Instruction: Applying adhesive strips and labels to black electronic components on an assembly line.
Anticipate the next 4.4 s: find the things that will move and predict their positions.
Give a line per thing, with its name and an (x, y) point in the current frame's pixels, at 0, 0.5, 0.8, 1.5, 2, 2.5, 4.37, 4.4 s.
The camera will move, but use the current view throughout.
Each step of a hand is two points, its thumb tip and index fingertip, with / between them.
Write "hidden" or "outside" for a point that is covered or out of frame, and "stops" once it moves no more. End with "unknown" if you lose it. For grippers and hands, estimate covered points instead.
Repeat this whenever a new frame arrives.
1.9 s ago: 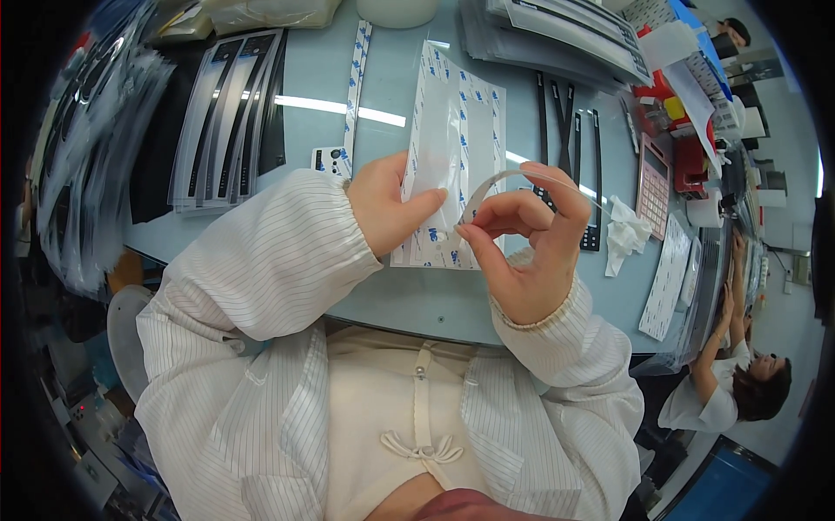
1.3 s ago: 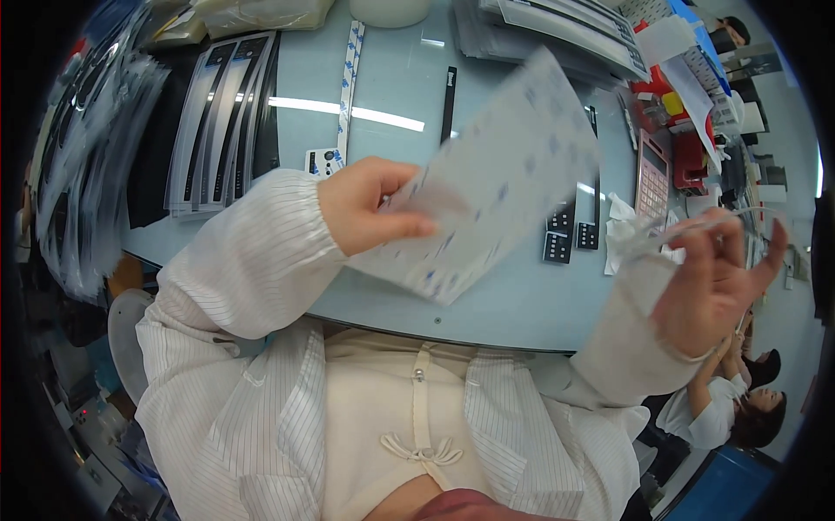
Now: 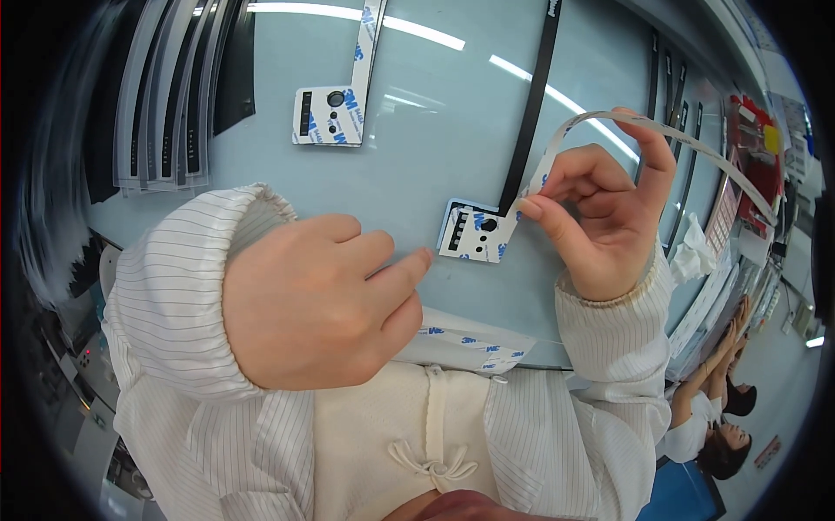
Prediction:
white L-shaped 3M adhesive strip: (549, 154) (548, 154) (549, 153) (546, 151) (544, 152) hidden (526, 150) (527, 148)
black L-shaped component: (528, 128) (528, 128) (528, 128) (528, 128) (528, 128) (528, 128) (509, 131) (509, 131)
left hand: (372, 311)/(369, 297) (372, 309)/(369, 297) (375, 309)/(370, 300) (372, 308)/(368, 298) (370, 309)/(367, 298) (374, 304)/(377, 293) (391, 309)/(404, 290) (390, 308)/(405, 288)

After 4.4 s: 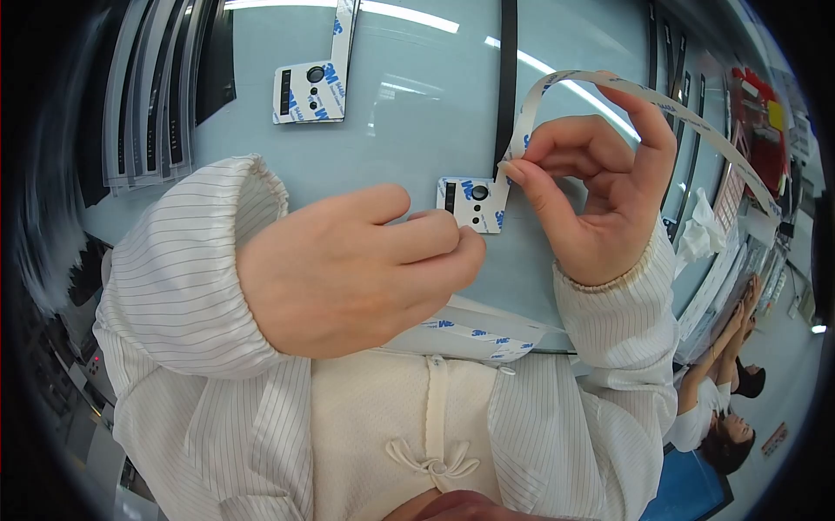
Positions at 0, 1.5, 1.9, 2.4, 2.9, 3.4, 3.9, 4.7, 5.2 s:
translucent backing sheet with 3M adhesive cutouts: (450, 331) (442, 346) (444, 342) (452, 337) stops
white L-shaped 3M adhesive strip: (526, 120) (542, 141) (531, 142) (525, 141) (524, 140) (524, 141) (523, 135) (523, 131) (523, 127)
black L-shaped component: (506, 102) (534, 120) (532, 127) (546, 98) (548, 92) (556, 75) (565, 49) hidden hidden
left hand: (388, 294)/(402, 273) (421, 313)/(417, 283) (407, 316)/(404, 293) (413, 318)/(406, 295) (414, 317)/(404, 294) (423, 316)/(421, 284) (414, 310)/(417, 288) (416, 305)/(407, 288) (416, 303)/(406, 287)

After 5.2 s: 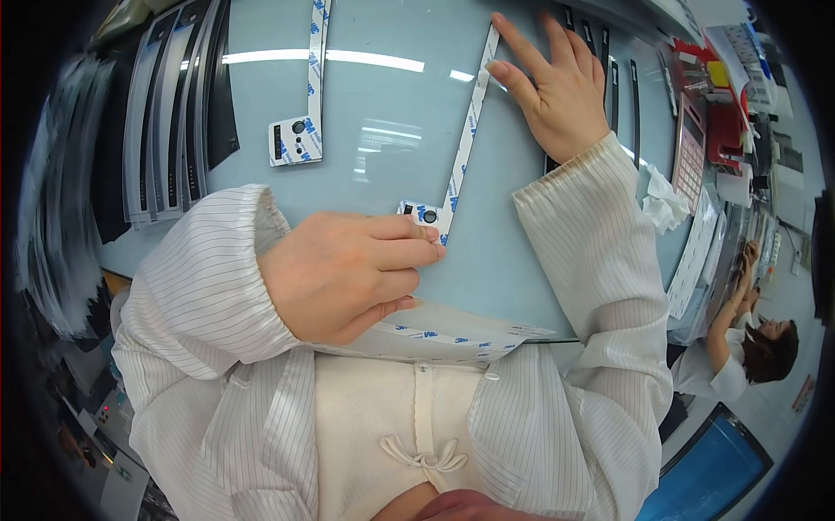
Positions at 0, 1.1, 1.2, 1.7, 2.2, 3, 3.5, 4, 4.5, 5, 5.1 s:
translucent backing sheet with 3M adhesive cutouts: (431, 332) (425, 333) (427, 336) (435, 335) (436, 325) (506, 180) (462, 147) (476, 182) (411, 308) (395, 289) (402, 279)
white L-shaped 3M adhesive strip: (465, 146) (465, 145) (470, 146) (472, 143) (457, 131) (475, 51) stops
black L-shaped component: (570, 80) (570, 80) (570, 80) (556, 120) (508, 147) (525, 132) stops
black L-shaped component: hidden (606, 110) (606, 110) (582, 135) (568, 174) (576, 144) stops
white L-shaped 3M adhesive strip: hidden hidden hidden hidden hidden hidden hidden hidden hidden (462, 328) (485, 374)
left hand: (395, 303)/(385, 290) (404, 296)/(386, 276) (404, 298)/(382, 277) (409, 296)/(392, 281) (406, 280)/(399, 271) (388, 184)/(375, 201) (317, 207)/(350, 166) (297, 246)/(313, 197) (458, 272)/(519, 186) (403, 242)/(394, 230) (382, 278)/(355, 275)
right hand: (491, 67)/(502, 18) (529, 216)/(537, 154) (565, 199)/(578, 145) (540, 207)/(541, 174) (525, 252)/(525, 230) (454, 405)/(449, 446) (616, 360)/(662, 372) (684, 156)/(641, 146) (525, 133)/(441, 179) (442, 94)/(416, 137) (432, 87)/(425, 117)

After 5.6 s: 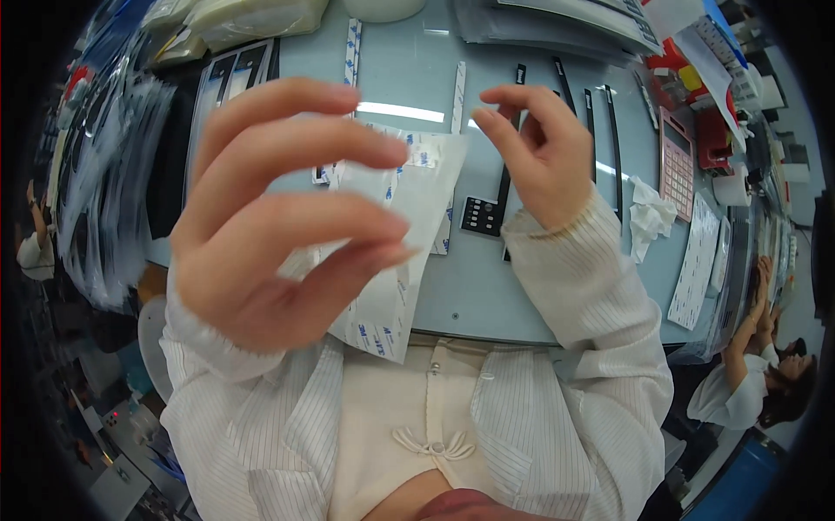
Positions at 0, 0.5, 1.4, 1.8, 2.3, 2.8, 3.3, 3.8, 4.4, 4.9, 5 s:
translucent backing sheet with 3M adhesive cutouts: (391, 215) (406, 206) (423, 196) (424, 217) (419, 223) (429, 216) (426, 219) (429, 216) (420, 225) (422, 196) (422, 209)
white L-shaped 3M adhesive strip: (420, 250) (449, 221) (481, 190) (476, 213) (470, 294) (488, 199) (484, 222) (500, 233) (598, 228) (572, 184) (567, 181)
right hand: (481, 127)/(492, 104) (460, 230)/(463, 197) (488, 187)/(491, 169) (486, 205)/(485, 191) (488, 289)/(481, 276) (493, 264)/(495, 197) (491, 269)/(491, 213) (492, 262)/(508, 215) (573, 266)/(635, 190) (557, 244)/(587, 167) (554, 239)/(582, 167)

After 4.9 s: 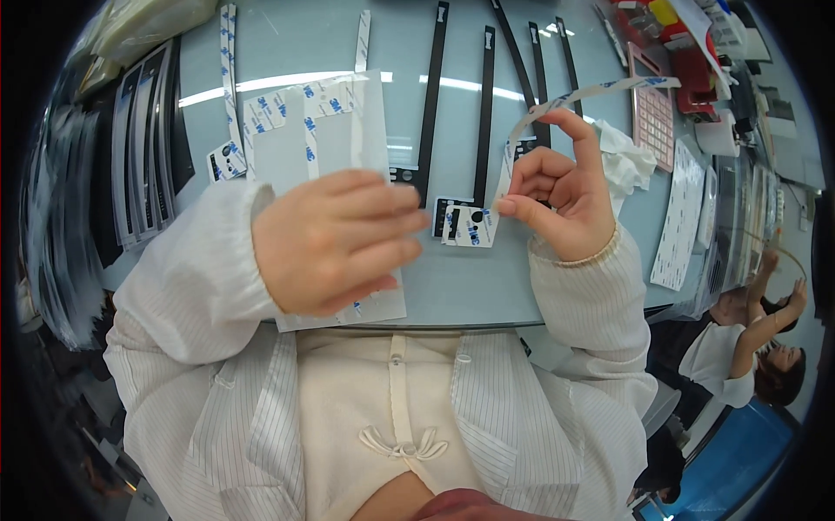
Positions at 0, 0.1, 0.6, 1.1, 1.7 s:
white L-shaped 3M adhesive strip: (515, 134) (509, 130) (506, 149) stops
left hand: (379, 285)/(402, 245) (381, 294)/(407, 265) (385, 285)/(399, 270) stops

